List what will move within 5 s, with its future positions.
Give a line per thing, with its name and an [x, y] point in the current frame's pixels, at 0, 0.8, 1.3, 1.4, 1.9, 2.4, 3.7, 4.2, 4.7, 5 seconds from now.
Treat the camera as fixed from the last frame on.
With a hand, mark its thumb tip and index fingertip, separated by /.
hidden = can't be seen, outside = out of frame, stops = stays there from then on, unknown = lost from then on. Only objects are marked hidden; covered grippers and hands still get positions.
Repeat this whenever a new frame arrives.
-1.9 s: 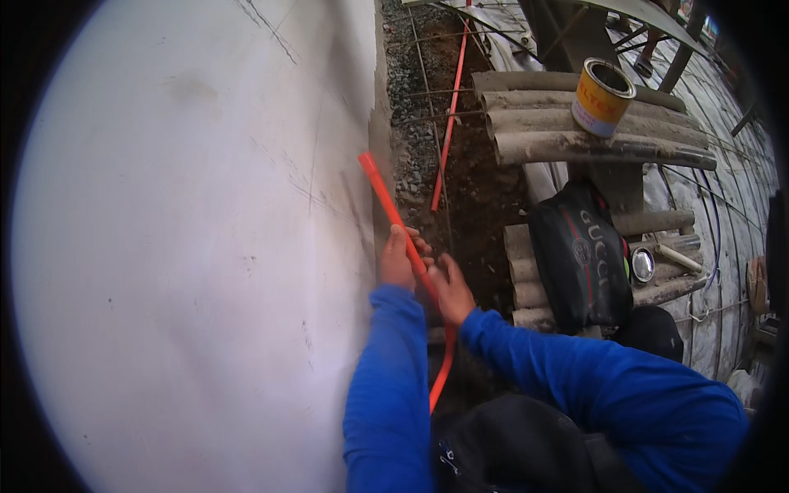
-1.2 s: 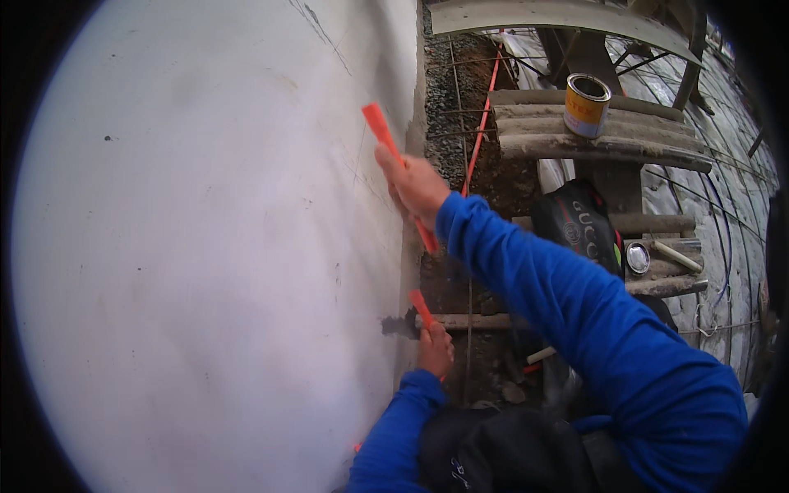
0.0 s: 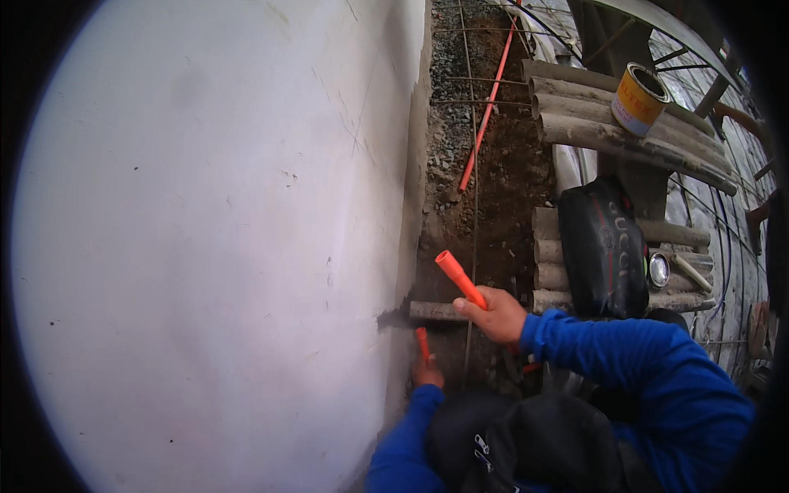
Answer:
short straight orange pipe: [476, 297] [445, 299] [458, 270] [458, 263] [426, 203] [447, 229] [456, 227] [464, 215] [462, 209] [462, 207]
curved orange pipe elbow: [427, 367] [438, 383] [439, 370] [446, 364] stops
left hand: [432, 355]/[427, 353] [439, 396]/[429, 376] [415, 394]/[410, 377] [403, 385]/[410, 375] [427, 217]/[415, 208] [447, 240]/[444, 234] [456, 235]/[454, 225] stops
right hand: [457, 305]/[468, 309] [438, 308]/[443, 301] [446, 271]/[458, 258] [445, 256]/[455, 248] [416, 201]/[421, 211] [485, 159]/[492, 161] [481, 182]/[478, 188] [480, 170]/[478, 182] [467, 183]/[478, 193] [469, 182]/[480, 195]

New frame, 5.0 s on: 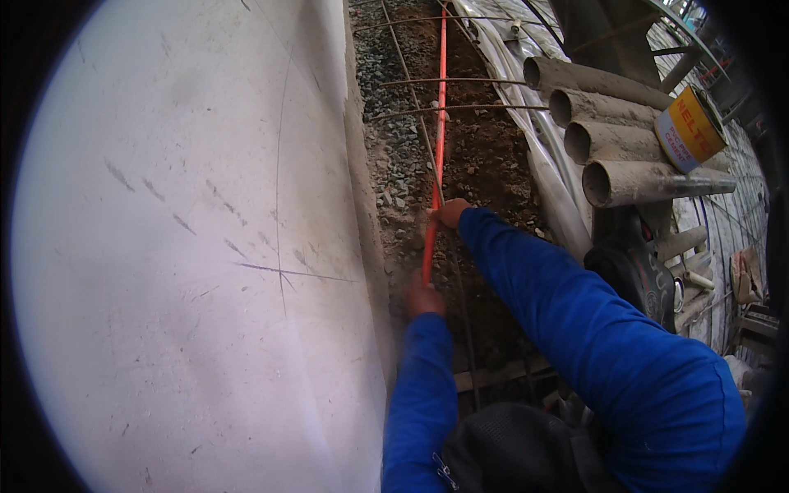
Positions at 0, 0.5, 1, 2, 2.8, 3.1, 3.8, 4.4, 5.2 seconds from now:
short straight orange pipe: [429, 249] [429, 245] [432, 243] [436, 245] [434, 268] [431, 264] [426, 265] [429, 264] [419, 266]
curved orange pipe elbow: [449, 420] [449, 420] [449, 420] [449, 420] [449, 420] [449, 420] [446, 426] [452, 472] [420, 428]
long orange conduit pipe: [441, 106] [442, 106] [440, 106] [444, 107] [452, 108] [452, 113] [456, 115] [460, 119] [447, 112]
left hand: [429, 287]/[421, 272] [430, 281]/[423, 268] [429, 264]/[425, 267] [433, 270]/[440, 272] [447, 441]/[444, 438] [460, 487]/[463, 485] [429, 476]/[430, 467] outside [428, 447]/[423, 449]
right hand: [429, 213]/[444, 225] [430, 226]/[438, 225] [423, 216]/[432, 221] [436, 196]/[447, 202] [424, 280]/[428, 281] [427, 283]/[429, 283] [430, 282]/[437, 286] [430, 285]/[439, 292] [422, 298]/[419, 285]

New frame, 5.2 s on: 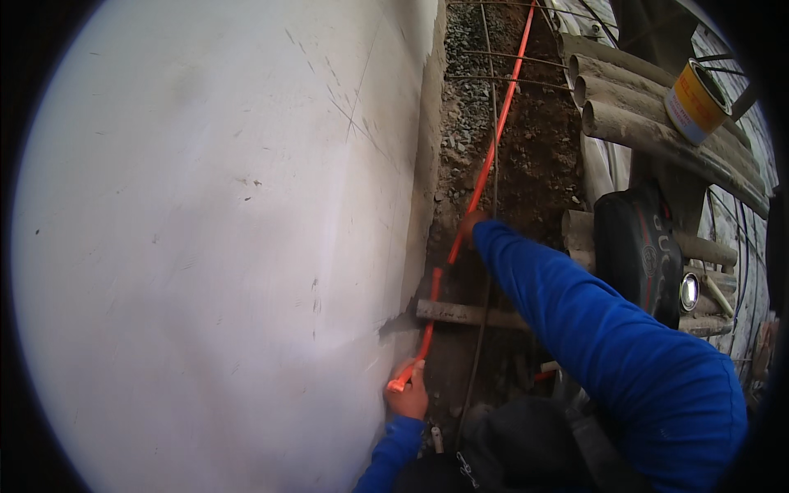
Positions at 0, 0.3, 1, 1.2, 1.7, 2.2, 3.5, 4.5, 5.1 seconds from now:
short straight orange pipe: [469, 213] [468, 212] [464, 209] [462, 212] [464, 211] [466, 211] [464, 210] [478, 192] hidden
curved orange pipe elbow: [423, 350] [423, 346] [422, 344] [420, 345] [418, 343] [417, 336] [406, 324] [424, 299] hidden
left hand: [422, 363]/[417, 366] [424, 355]/[419, 357] [423, 357]/[417, 356] [422, 358]/[417, 356] [422, 355]/[415, 353] [422, 342]/[412, 336] [417, 344]/[407, 346] [428, 314]/[422, 310] [540, 286]/[521, 265]
right hand: [464, 242]/[465, 230] [464, 239]/[463, 231] [456, 233]/[463, 228] [452, 224]/[459, 226] [454, 229]/[462, 225] [463, 238]/[465, 233] [421, 286]/[424, 285] [463, 387]/[460, 368] [597, 328]/[593, 324]

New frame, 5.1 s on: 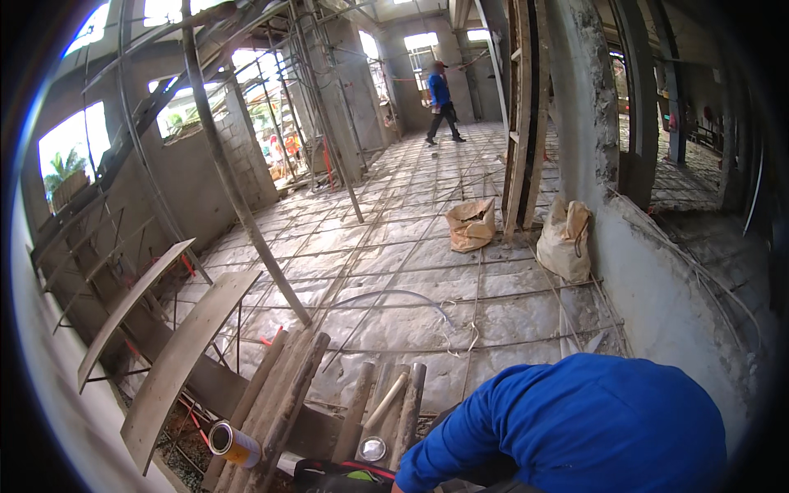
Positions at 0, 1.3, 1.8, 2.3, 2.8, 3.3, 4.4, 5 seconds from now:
right hand: outside outside/[217, 475] outside outside outside outside outside outside

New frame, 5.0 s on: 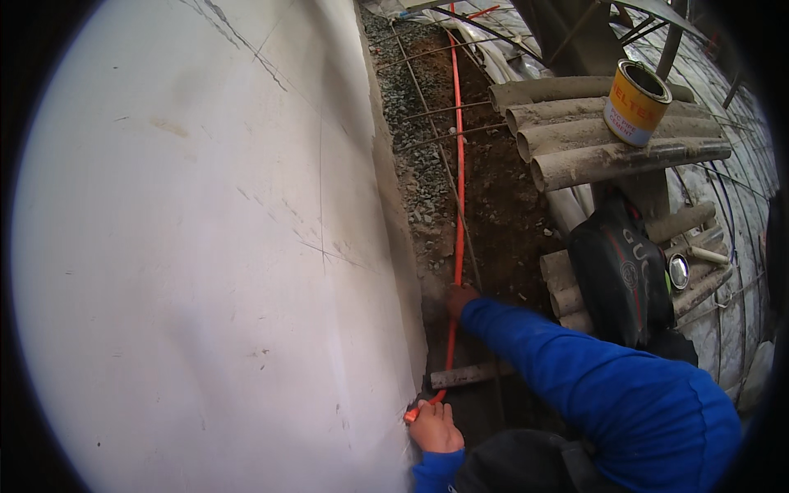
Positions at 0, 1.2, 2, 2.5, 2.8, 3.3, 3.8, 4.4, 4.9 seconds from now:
short straight orange pipe: [459, 269] [458, 276] [453, 290] [452, 288] [453, 281] stops
curved orange pipe elbow: [441, 393] [441, 381] [435, 393] [429, 393] [431, 388] [431, 390] [435, 382] stops
left hand: [427, 402]/[426, 402] [433, 392]/[429, 389] [438, 397]/[438, 397] [427, 394]/[429, 389] [440, 420]/[432, 416] [409, 398]/[419, 395] [447, 381]/[429, 373] [450, 370]/[441, 363] [444, 371]/[439, 367]
right hand: [454, 310]/[453, 305] [502, 410]/[492, 403] [420, 403]/[429, 401] [415, 398]/[422, 398] [429, 396]/[421, 393] [425, 389]/[417, 390] [437, 378]/[436, 378] [445, 382]/[455, 374] [455, 355]/[458, 354]

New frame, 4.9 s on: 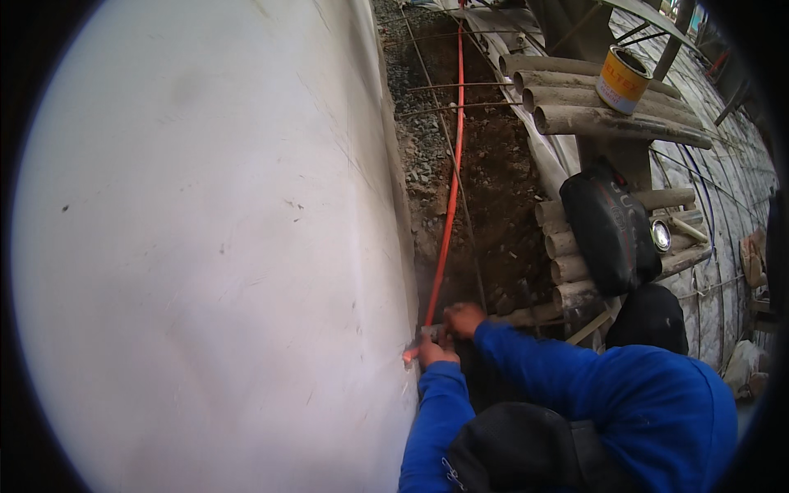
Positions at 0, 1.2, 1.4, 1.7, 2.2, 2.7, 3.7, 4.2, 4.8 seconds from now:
short straight orange pipe: [446, 237] [448, 226] [450, 218] [448, 230] [448, 236] [449, 226] [443, 235] [456, 233] [450, 238]
curved orange pipe elbow: [425, 339] [419, 354] [419, 355] [419, 359] [419, 367] [420, 353] [421, 338] [432, 335] [425, 340]
left hand: [432, 330]/[426, 327] [413, 341]/[417, 343] [415, 338]/[419, 340] [416, 344]/[421, 347] [418, 348]/[423, 351] [419, 339]/[425, 341] [415, 332]/[422, 335] [428, 353]/[406, 339] [430, 379]/[400, 355]
right hand: [444, 314]/[446, 315] [435, 221]/[440, 226] [463, 168]/[463, 175] [450, 185]/[467, 194] [450, 180]/[461, 186] [457, 177]/[468, 179] [515, 322]/[511, 314] [484, 353]/[475, 348] [413, 357]/[410, 346]

